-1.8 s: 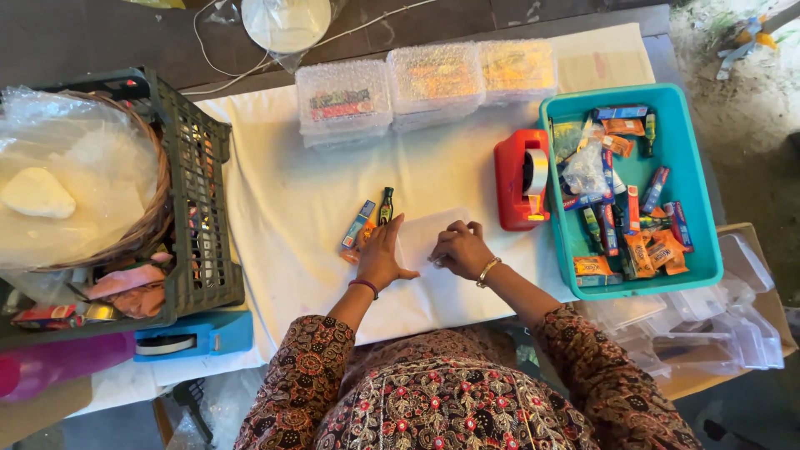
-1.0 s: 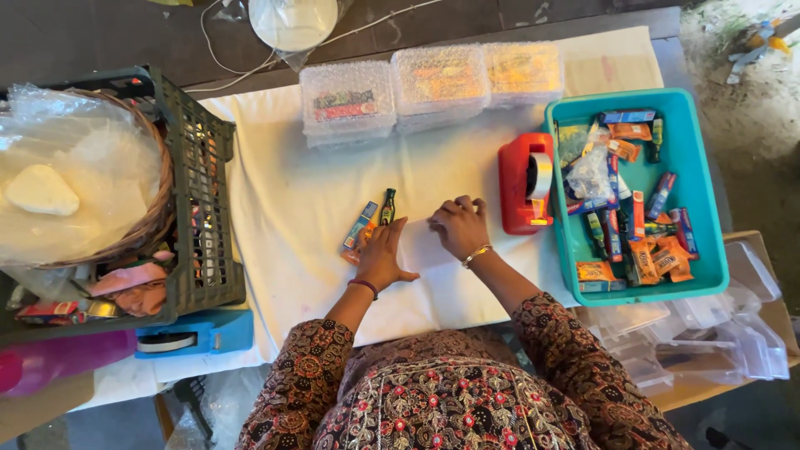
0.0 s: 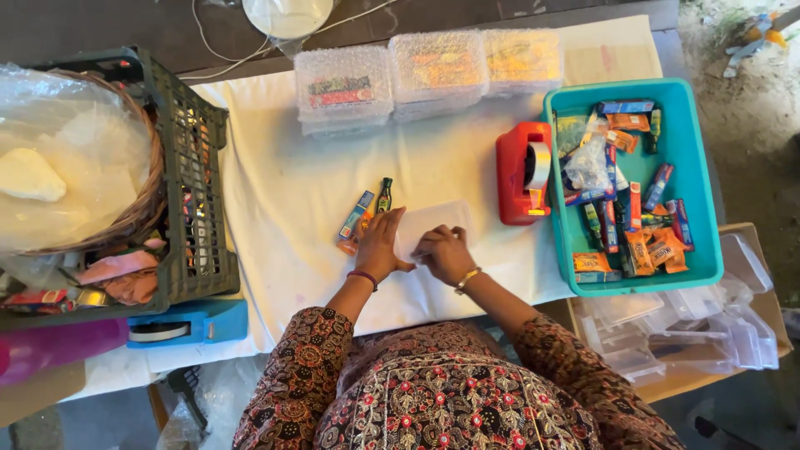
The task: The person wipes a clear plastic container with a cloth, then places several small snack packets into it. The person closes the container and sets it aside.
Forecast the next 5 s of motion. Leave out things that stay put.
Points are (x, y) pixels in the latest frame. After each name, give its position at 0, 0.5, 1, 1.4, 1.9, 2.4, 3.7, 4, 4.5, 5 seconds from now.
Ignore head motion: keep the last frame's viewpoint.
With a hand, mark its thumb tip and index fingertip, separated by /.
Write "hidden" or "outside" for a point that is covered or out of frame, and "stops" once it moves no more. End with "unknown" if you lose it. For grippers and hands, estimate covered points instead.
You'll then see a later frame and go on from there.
small grey wiping cloth: (419, 257) (417, 261) (411, 222) (467, 224) (445, 254) (405, 228) (411, 258) (406, 225) (467, 232) (418, 262)
small blue toothpaste box: (356, 215) (356, 215) (356, 215) (356, 215) (356, 215) (355, 211) (347, 201) stops
right hand: (425, 260)/(419, 256) (422, 265)/(418, 260) (410, 226)/(411, 222) (471, 225)/(469, 223) (448, 258)/(445, 252) (406, 232)/(405, 229) (415, 263)/(411, 258) (405, 231)/(406, 228) (471, 234)/(470, 230) (421, 265)/(418, 258)

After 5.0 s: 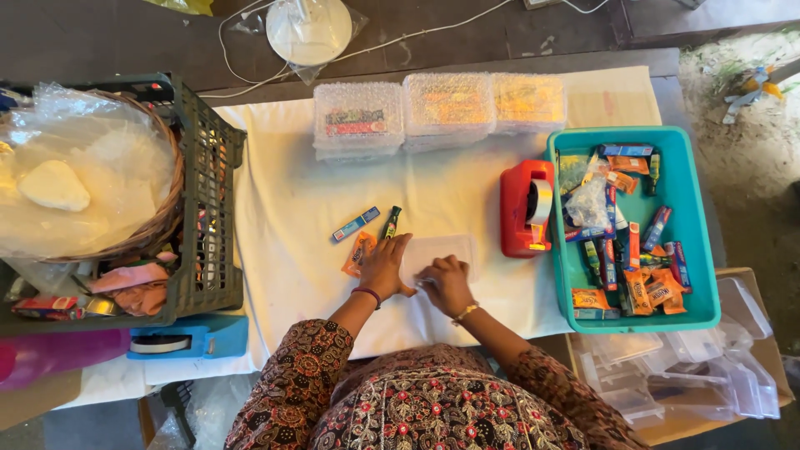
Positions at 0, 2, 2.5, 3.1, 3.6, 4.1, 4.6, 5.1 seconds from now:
clear plastic container: (439, 260) (428, 230) (428, 222) (426, 227) (429, 231) stops
small grey wiping cloth: (420, 281) (449, 236) (419, 241) (434, 245) (460, 246) (404, 227) (455, 218) (463, 248)
left hand: (413, 295)/(407, 234) (511, 427)/(564, 411) unknown
right hand: (422, 284)/(421, 278) (451, 238)/(450, 231) (419, 245)/(415, 237) (436, 247)/(433, 239) (458, 248)/(458, 242) (404, 230)/(402, 231) (454, 219)/(455, 217) (464, 251)/(464, 248)

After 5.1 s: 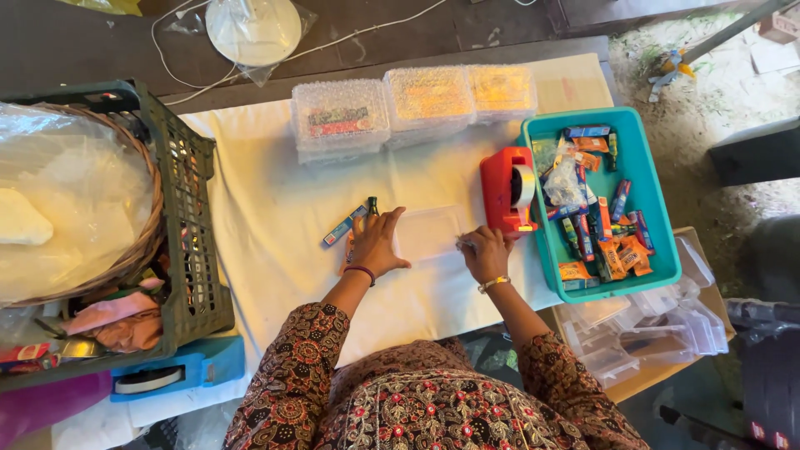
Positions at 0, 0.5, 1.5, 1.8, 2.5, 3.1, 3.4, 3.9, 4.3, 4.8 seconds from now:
small grey wiping cloth: (461, 243) (406, 252) (462, 223) (464, 246) (403, 249) (432, 214) (463, 220) (459, 250) (411, 257) (407, 222)
right hand: (462, 245)/(462, 242) (408, 256)/(406, 254) (463, 225)/(462, 223) (465, 247)/(466, 245) (405, 248)/(403, 247) (430, 217)/(430, 217) (461, 221)/(461, 219) (457, 252)/(456, 249) (408, 259)/(407, 256) (406, 225)/(406, 222)

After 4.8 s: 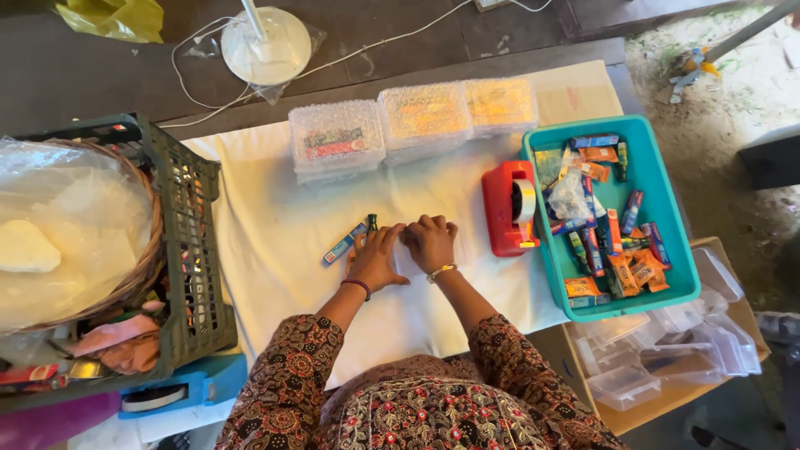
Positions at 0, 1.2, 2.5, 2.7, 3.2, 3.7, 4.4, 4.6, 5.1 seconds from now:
small grey wiping cloth: (406, 236) (410, 262) (532, 260) (525, 263) (534, 256) stops
white stone: (26, 247) (26, 247) (26, 247) (26, 247) (26, 232) (26, 216) (66, 232) (33, 239) (12, 229)
left hand: (408, 286)/(402, 225) (407, 280)/(398, 220) (360, 336)/(335, 297) (311, 305)/(291, 280) (47, 203)/(12, 196) (52, 208)/(40, 211) (103, 242)/(50, 215) (63, 237)/outside (44, 226)/outside
right hand: (407, 239)/(407, 236) (413, 266)/(412, 265) (533, 264)/(542, 252) (524, 274)/(534, 256) (495, 299)/(503, 282) (454, 308)/(458, 289) (71, 181)/(65, 175) (94, 179)/(93, 167) (96, 193)/(89, 168)

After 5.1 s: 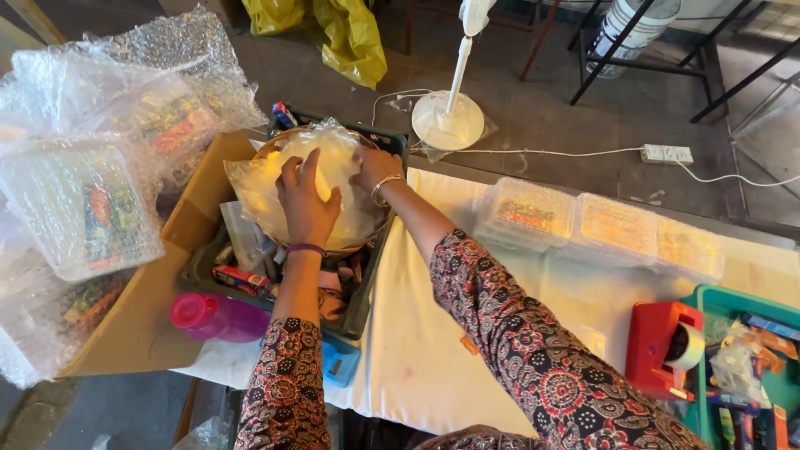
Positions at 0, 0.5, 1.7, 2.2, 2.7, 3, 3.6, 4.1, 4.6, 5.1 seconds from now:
clear plastic container: (582, 342) (582, 342) (582, 342) (591, 340) (636, 310) stops
small dark green bottle: (522, 312) (522, 312) (522, 312) (522, 312) (522, 312) (522, 312) (530, 338) (557, 379) (547, 387) (550, 377)
white stone: (316, 184) hidden (318, 201) stops
small clear plastic pouch: hidden (352, 159) (525, 328) (529, 326) (504, 354) (523, 387) (488, 357) (538, 376) stops
left hand: (337, 191)/(317, 149) (338, 203)/(339, 174) (509, 333)/(507, 330) (509, 336)/(505, 333) (533, 374)/(530, 377) (548, 407)/(536, 385) (516, 371)/(512, 370) (544, 368)/(540, 365) (544, 364)/(538, 366) (541, 362)/(532, 368)
right hand: (351, 179)/(356, 159) (358, 177)/(367, 152) (540, 349)/(548, 308) (589, 367)/(581, 334) (559, 359)/(549, 349) (528, 384)/(520, 359) (558, 345)/(547, 336) (572, 390)/(570, 380) (570, 397)/(567, 384) (575, 381)/(578, 373)

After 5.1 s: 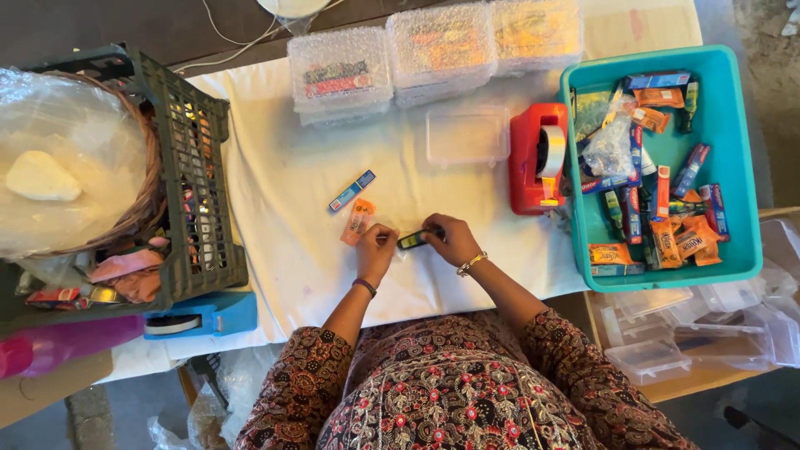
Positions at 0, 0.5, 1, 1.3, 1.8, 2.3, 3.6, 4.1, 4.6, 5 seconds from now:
small dark green bottle: (418, 239) (414, 231) (400, 250) (395, 258) (387, 262) (360, 269) (374, 275) (361, 279) (366, 264) (385, 216)
small blue toothpaste box: (351, 190) (351, 190) (351, 190) (351, 190) (351, 190) (351, 190) (351, 190) (366, 197) (431, 210) (452, 209)
small orange packet: (358, 221) (358, 221) (358, 221) (358, 221) (358, 221) (358, 221) (357, 236) (400, 231) (443, 227) (460, 232)
small clear plastic pouch: (394, 243) (393, 238) (380, 246) (387, 256) (383, 257) (367, 257) (367, 264) (359, 266) (366, 256) (389, 204)
left hand: (398, 230)/(394, 238) (395, 243)/(392, 232) (399, 279)/(374, 232) (407, 285)/(382, 231) (407, 286)/(366, 231) (324, 254)/(322, 230) (356, 253)/(342, 236) (355, 235)/(354, 230) (375, 226)/(366, 227) (382, 180)/(375, 162)
right hand: (423, 236)/(426, 227) (419, 233)/(422, 223) (421, 255)/(416, 242) (404, 263)/(393, 250) (406, 259)/(393, 252) (396, 269)/(387, 257) (375, 222)/(356, 213) (371, 228)/(355, 203) (442, 223)/(439, 206) (463, 222)/(463, 202)

